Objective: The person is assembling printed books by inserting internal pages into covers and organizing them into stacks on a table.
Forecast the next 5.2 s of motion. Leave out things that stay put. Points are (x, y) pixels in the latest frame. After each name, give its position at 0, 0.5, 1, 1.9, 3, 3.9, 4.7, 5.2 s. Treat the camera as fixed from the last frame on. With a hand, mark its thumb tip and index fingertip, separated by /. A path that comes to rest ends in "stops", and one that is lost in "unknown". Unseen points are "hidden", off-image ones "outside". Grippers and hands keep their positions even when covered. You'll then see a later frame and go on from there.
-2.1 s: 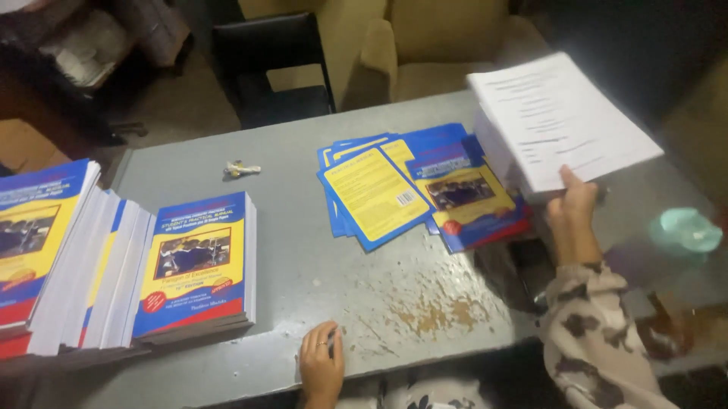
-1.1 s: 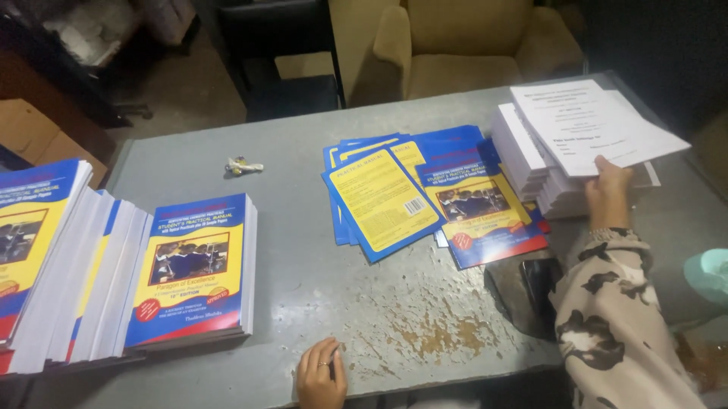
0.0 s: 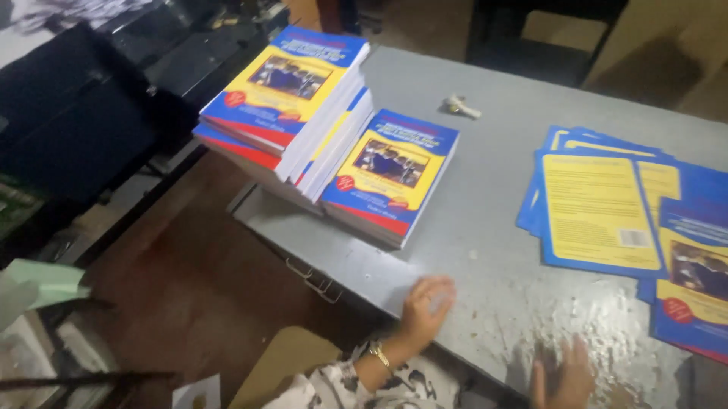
white printed page block: hidden hidden hidden hidden hidden (549, 370) (547, 368) (565, 367)
blue, yellow and red front cover with photo: (390, 170) (390, 170) (392, 168) (485, 334) (547, 358) (543, 317) (482, 294) (459, 309)
left hand: (451, 295)/(452, 288) (413, 241)/(406, 218) (406, 217)/(400, 208) outside outside (450, 330)/(445, 335) (426, 294)/(428, 273) (440, 279)/(408, 283)
right hand: (537, 363)/(566, 341) (514, 360)/(540, 338) (525, 368)/(543, 344) (506, 399)/(509, 380) outside outside outside outside/(637, 394)

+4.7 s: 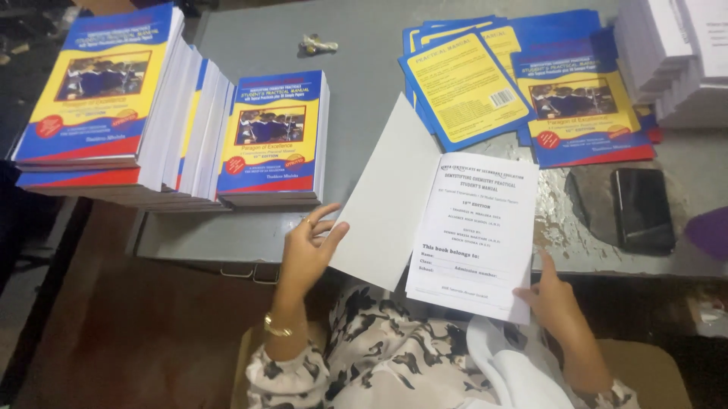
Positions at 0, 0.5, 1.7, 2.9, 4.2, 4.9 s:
white printed page block: (475, 236) (486, 230) (495, 227) (538, 239) (531, 213) (533, 205)
blue, yellow and red front cover with photo: (384, 199) (379, 223) (382, 219) (432, 223) (412, 244) (409, 245)
left hand: (344, 226)/(341, 208) (358, 209)/(331, 227) (353, 213)/(341, 226) (411, 215)/(398, 221) (365, 248)/(359, 253) (362, 249)/(357, 253)
right hand: (516, 292)/(542, 250) (521, 249)/(539, 218) (427, 185)/(434, 163) (469, 193)/(473, 170) (469, 184)/(472, 161) (467, 184)/(469, 162)

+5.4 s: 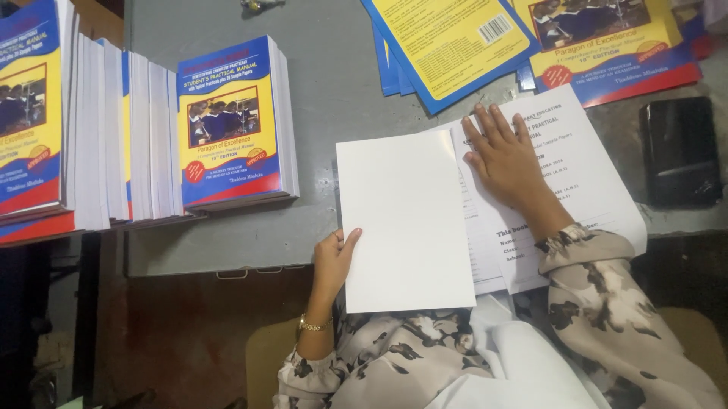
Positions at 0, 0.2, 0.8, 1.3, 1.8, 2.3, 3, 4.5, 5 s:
white printed page block: (546, 191) (548, 192) (548, 192) (544, 194) (528, 206) (495, 361) (495, 361) (517, 269) (498, 298)
blue, yellow and red front cover with photo: (405, 223) (405, 223) (398, 223) (374, 223) (370, 239) (346, 262) (531, 137) (590, 36) (590, 36)
left hand: (351, 235)/(349, 237) (351, 235)/(348, 239) (346, 236)/(342, 238) (327, 240)/(321, 244) (331, 251)/(320, 239) (308, 263)/(303, 235) (399, 335)/(412, 313) (439, 273)/(460, 272) (401, 280)/(398, 259)
right hand: (463, 152)/(461, 121) (464, 152)/(462, 121) (463, 151)/(461, 121) (463, 151)/(461, 122) (462, 152)/(460, 121) (398, 360)/(363, 285) (544, 203)/(557, 168) (553, 288)/(564, 272) (588, 282)/(588, 250)

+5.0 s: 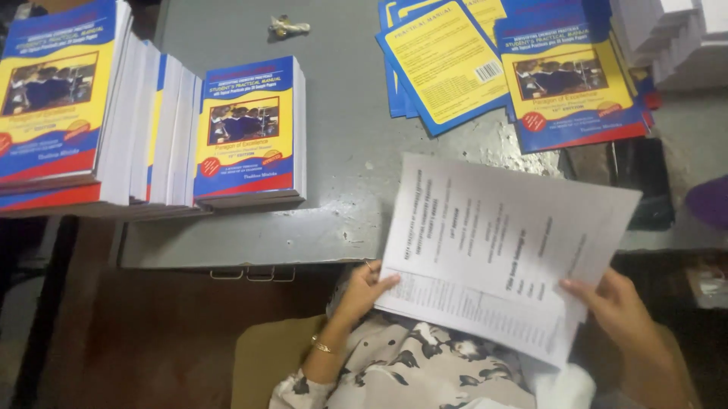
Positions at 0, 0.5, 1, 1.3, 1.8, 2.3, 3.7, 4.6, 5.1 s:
white printed page block: (500, 256) (425, 201) (421, 197) (418, 211) (402, 244) (405, 233) (454, 304) (418, 215) (394, 216)
blue and yellow back cover with barcode: hidden hidden hidden hidden hidden hidden (433, 265) (405, 212) (404, 212)
left hand: (398, 281)/(395, 263) (356, 209)/(354, 196) (356, 214)/(354, 198) (369, 236)/(344, 191) (357, 205)/(334, 175) (361, 209)/(338, 180) (351, 182)/(356, 171) (341, 126)/(373, 127) (334, 194)/(342, 195)
right hand: (567, 288)/(566, 261) (516, 196)/(522, 165) (511, 197)/(513, 174) (511, 198)/(514, 174) (499, 219)/(526, 151) (500, 206)/(518, 159) (473, 312)/(469, 297) (443, 270)/(424, 261) (444, 274)/(420, 262)

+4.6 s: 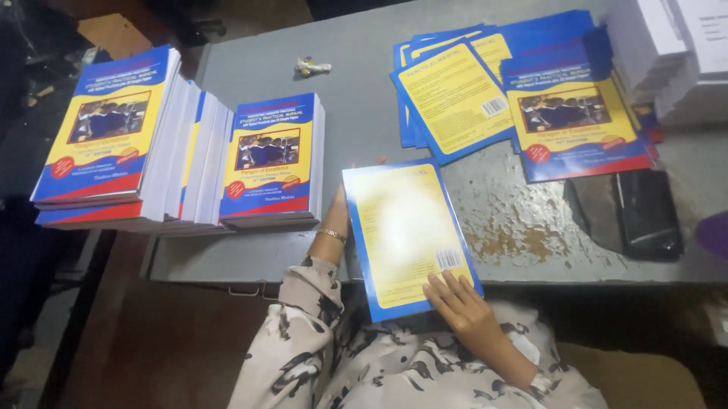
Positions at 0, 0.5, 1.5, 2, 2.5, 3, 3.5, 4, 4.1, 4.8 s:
white printed page block: (409, 241) (410, 243) (401, 239) (399, 243) (384, 287) (391, 287) (395, 291) (389, 284) (392, 288) (397, 262)
blue and yellow back cover with barcode: (409, 239) (405, 238) (393, 235) (392, 236) (395, 237) (394, 234) (389, 233) (390, 234) (392, 235) (396, 225)
left hand: (353, 158)/(382, 159) (344, 220)/(351, 221) (359, 319)/(363, 299) (358, 301)/(361, 286) (376, 296)/(375, 278) (392, 297)/(383, 271) (411, 316)/(394, 278) (355, 298)/(353, 291) (362, 304)/(356, 293) (359, 288)/(358, 283)
right hand: (446, 297)/(426, 287) (447, 301)/(424, 288) (430, 302)/(414, 289) (414, 311)/(414, 290) (425, 297)/(416, 285) (436, 288)/(438, 286) (437, 291)/(431, 286) (435, 296)/(422, 288) (437, 297)/(425, 289) (463, 277)/(465, 275)

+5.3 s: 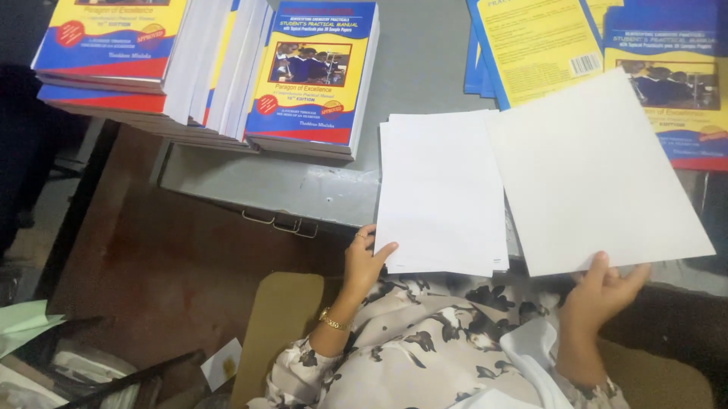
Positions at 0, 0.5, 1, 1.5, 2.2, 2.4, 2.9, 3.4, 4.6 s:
white printed page block: (441, 193) (443, 194) (440, 193) (442, 194) (443, 196) (441, 193) (441, 195) (453, 226) (517, 208)
blue and yellow back cover with barcode: (594, 176) (598, 181) (626, 175) (671, 88) (561, 46) (537, 44) (539, 56) stops
left hand: (396, 246)/(379, 228) (401, 222)/(383, 194) (447, 213)/(437, 175) (448, 214)/(438, 175) (443, 210)/(438, 177) (379, 198)/(378, 196) (400, 247)/(401, 239) (392, 245)/(373, 209) (432, 204)/(417, 160)
right hand: (601, 257)/(649, 257) (615, 254)/(651, 243) (627, 255)/(684, 263) (679, 189)/(664, 175) (569, 101)/(556, 85) (538, 140)/(527, 95) (466, 263)/(424, 237) (529, 286)/(521, 264) (593, 227)/(639, 181)

